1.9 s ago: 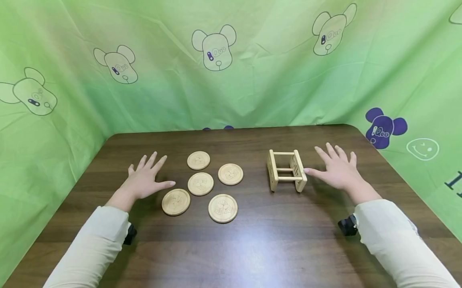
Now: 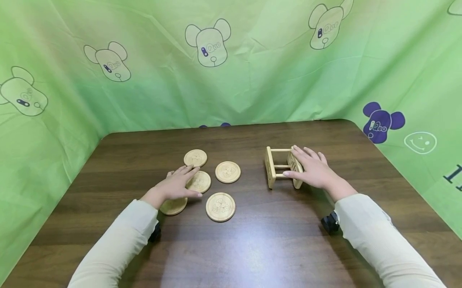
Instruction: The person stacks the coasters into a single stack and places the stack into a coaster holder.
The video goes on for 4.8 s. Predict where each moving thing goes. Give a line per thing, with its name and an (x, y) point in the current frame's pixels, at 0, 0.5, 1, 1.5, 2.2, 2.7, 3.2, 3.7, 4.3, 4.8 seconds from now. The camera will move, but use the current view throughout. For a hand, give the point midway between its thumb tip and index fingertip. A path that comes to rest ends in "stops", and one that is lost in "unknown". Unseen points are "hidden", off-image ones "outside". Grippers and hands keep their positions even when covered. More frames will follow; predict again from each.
round wooden coaster: (199, 182) (199, 182) (199, 182) (198, 182) (191, 178) (178, 173) (169, 173) stops
left hand: (213, 180) (216, 183) (216, 183) (215, 182) (207, 178) (195, 173) (184, 171) (183, 174) stops

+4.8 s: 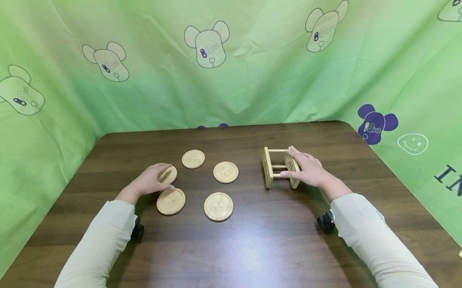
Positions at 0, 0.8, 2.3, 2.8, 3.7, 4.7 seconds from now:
round wooden coaster: (171, 202) (171, 202) (172, 201) (171, 194) (165, 175) hidden
left hand: (184, 176) (193, 192) (190, 202) (189, 195) (181, 176) unknown

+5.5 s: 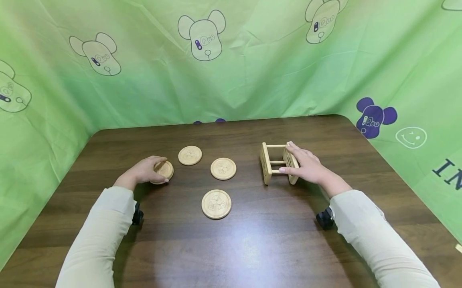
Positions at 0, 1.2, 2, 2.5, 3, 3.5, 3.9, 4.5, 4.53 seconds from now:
round wooden coaster: (190, 155) (190, 155) (191, 155) (191, 154) (191, 155) (189, 154) (188, 153) (179, 153) (178, 153)
left hand: (179, 169) (201, 154) (212, 152) (210, 153) (209, 154) (207, 153) (205, 152) (196, 152) (195, 152)

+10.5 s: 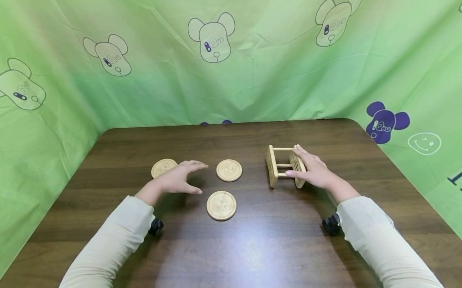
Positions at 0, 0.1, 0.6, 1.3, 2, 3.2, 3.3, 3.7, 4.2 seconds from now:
round wooden coaster: (222, 206) (222, 206) (222, 206) (222, 206) (222, 206) (219, 206) (218, 205) (211, 197) (199, 183)
left hand: (217, 179) (219, 180) (229, 193) (236, 204) (238, 209) (236, 208) (234, 207) (228, 198) (216, 185)

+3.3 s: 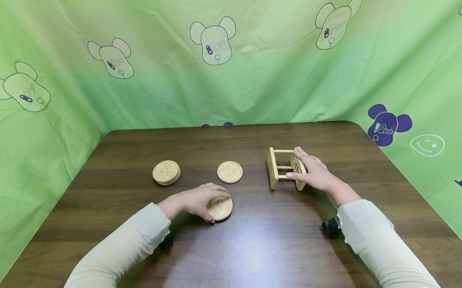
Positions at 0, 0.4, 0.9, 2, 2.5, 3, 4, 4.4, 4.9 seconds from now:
round wooden coaster: (218, 206) (212, 199) (200, 185) (174, 170) (169, 169) (166, 169) stops
left hand: (235, 208) (228, 200) (216, 186) (190, 170) (185, 169) (182, 169) stops

